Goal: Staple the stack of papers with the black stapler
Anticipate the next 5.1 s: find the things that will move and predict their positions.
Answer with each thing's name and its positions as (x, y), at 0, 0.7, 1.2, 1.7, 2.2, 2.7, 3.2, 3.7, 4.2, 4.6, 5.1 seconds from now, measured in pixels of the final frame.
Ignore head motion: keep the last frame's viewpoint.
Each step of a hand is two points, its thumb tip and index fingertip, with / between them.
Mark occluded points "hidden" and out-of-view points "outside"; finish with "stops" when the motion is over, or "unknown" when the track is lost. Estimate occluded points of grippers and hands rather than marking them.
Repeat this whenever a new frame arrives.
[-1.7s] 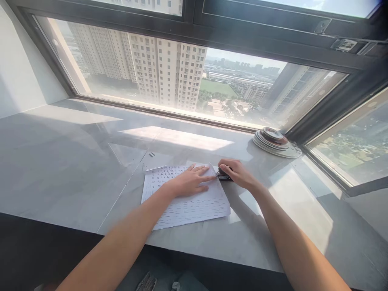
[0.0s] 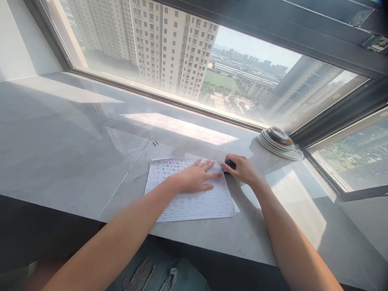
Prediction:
black stapler: (230, 165) (240, 154) (196, 179) (200, 174) (205, 175) stops
stack of handwritten papers: (189, 192) (191, 191) (202, 194) stops
left hand: (215, 188)/(223, 177) (202, 175)/(208, 166) (195, 141)/(201, 140) (194, 139)/(194, 152) (192, 138)/(201, 150) (191, 139)/(201, 151) (177, 128)/(192, 137) (177, 128)/(191, 137) (164, 122)/(180, 129) (145, 122)/(151, 143) (144, 122)/(149, 142)
right hand: (222, 163)/(228, 167) (233, 153)/(239, 156) (190, 183)/(195, 178) (199, 182)/(199, 173) (222, 174)/(211, 166) (221, 176)/(209, 168) (218, 174)/(208, 168) (220, 176)/(208, 168) (221, 176)/(210, 172) (220, 175)/(216, 179) (220, 175)/(215, 178)

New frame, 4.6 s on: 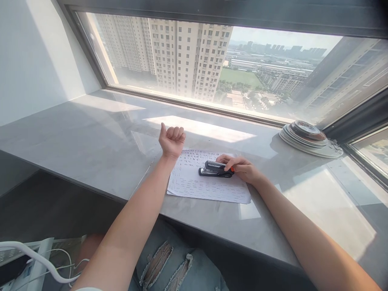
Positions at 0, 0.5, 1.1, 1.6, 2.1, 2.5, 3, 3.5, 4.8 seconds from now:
black stapler: (216, 169) (216, 169) (216, 170) (216, 169) (215, 169) (216, 169) (216, 169) (212, 170) (222, 157)
left hand: (163, 122)/(168, 140) (162, 123)/(167, 139) (162, 123)/(167, 139) (163, 123)/(168, 137) (164, 123)/(168, 135) (164, 122)/(169, 135) (165, 123)/(170, 135) (166, 122)/(170, 135) (194, 130)/(190, 137)
right hand: (232, 169)/(228, 172) (232, 169)/(227, 172) (232, 169)/(227, 172) (232, 169)/(227, 173) (231, 169)/(227, 172) (231, 169)/(227, 173) (232, 168)/(229, 175) (229, 169)/(223, 171) (222, 162)/(222, 157)

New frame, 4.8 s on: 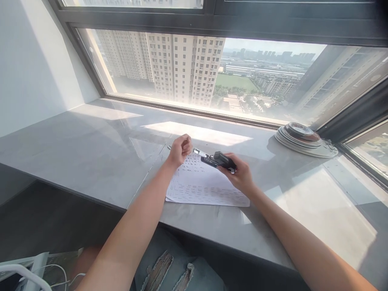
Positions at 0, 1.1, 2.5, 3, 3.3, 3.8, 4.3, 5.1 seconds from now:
small strip of staples: (169, 147) (169, 147) (169, 147) (169, 147) (169, 147) (170, 146) (170, 145) (202, 144)
small strip of staples: hidden hidden (203, 156) (217, 167) (218, 167) (242, 145) (244, 154) (244, 156)
left hand: (190, 135)/(187, 143) (209, 148)/(212, 158) (204, 157)/(204, 157) (219, 170)/(214, 168) (219, 171)/(214, 169) (191, 135)/(195, 139) (167, 151)/(172, 145) (203, 146)/(207, 143)
right hand: (219, 167)/(219, 161) (235, 161)/(220, 154) (216, 168)/(220, 168) (218, 167)/(216, 167) (221, 168)/(217, 167) (243, 149)/(242, 146) (245, 156)/(243, 153) (219, 166)/(218, 157)

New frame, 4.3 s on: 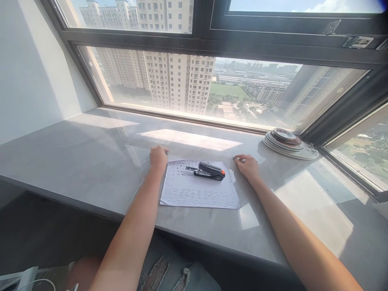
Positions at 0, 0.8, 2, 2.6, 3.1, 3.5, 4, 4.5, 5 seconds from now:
small strip of staples: (166, 151) (194, 150) (194, 153) (191, 163) (193, 164) (192, 165) (196, 166) hidden hidden
left hand: (163, 157)/(168, 151) (196, 151)/(200, 149) (197, 157)/(198, 152) (197, 169)/(198, 166) (197, 168)/(199, 166) (197, 168)/(199, 166) (195, 169)/(195, 166) (193, 167)/(194, 166) (190, 168)/(191, 166)
right hand: (236, 160)/(235, 157) (212, 170)/(210, 161) (209, 173)/(204, 164) (211, 170)/(207, 162) stops

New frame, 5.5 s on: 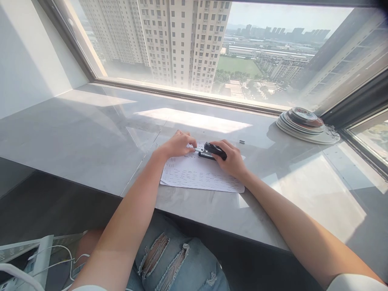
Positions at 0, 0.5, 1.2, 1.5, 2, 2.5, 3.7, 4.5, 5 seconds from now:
black stapler: (213, 151) (213, 151) (214, 153) (213, 153) (264, 163) (262, 165) (258, 166) (258, 166) (244, 165)
stack of handwritten papers: (202, 168) (202, 168) (202, 168) (201, 169) (250, 179) (246, 178) (246, 178) (246, 178) (233, 179)
small strip of staples: (242, 141) (242, 141) (242, 141) (242, 141) (242, 141) (242, 141) (242, 141) (240, 142) (227, 139)
left hand: (195, 151)/(196, 151) (199, 149)/(200, 150) (188, 131)/(185, 135) (175, 128)/(175, 133) (173, 129)/(172, 132) (173, 129)/(172, 133) (175, 134)/(176, 136) stops
right hand: (214, 153)/(210, 145) (214, 153)/(211, 145) (212, 158)/(212, 147) (212, 161)/(215, 156) (259, 171)/(260, 162) (277, 157)/(268, 153) (258, 148)/(254, 144) (249, 155)/(241, 142) (233, 152)/(228, 138)

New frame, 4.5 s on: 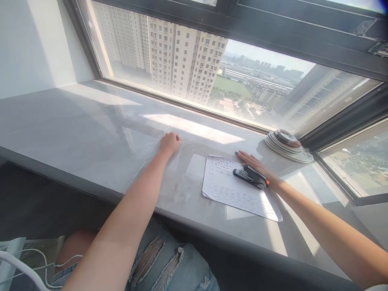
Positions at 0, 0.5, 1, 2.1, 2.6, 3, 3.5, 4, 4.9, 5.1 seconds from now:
black stapler: (251, 176) (239, 174) (193, 161) (219, 165) (212, 162) (220, 158) (211, 168) (216, 163) (212, 164) (211, 165)
stack of handwritten papers: (239, 187) (229, 186) (181, 174) (206, 176) (205, 177) (205, 181) (196, 181) (193, 180) stops
small strip of staples: (236, 153) (225, 149) hidden (176, 137) stops
left hand: (179, 140)/(179, 142) (179, 139)/(180, 141) (142, 138)/(142, 134) (132, 140)/(137, 135) (136, 136)/(142, 131) (208, 146)/(213, 150) (198, 151)/(205, 150) (205, 158)/(209, 152) (204, 154)/(210, 154) (203, 154)/(211, 155)
right hand: (244, 165)/(237, 153) (230, 161)/(225, 149) (187, 149)/(185, 138) (215, 159)/(209, 147) (211, 167)/(212, 162) (219, 159)/(219, 152) (213, 168)/(211, 157) (216, 164)/(216, 153) (215, 163)/(208, 152) (214, 165)/(208, 153)

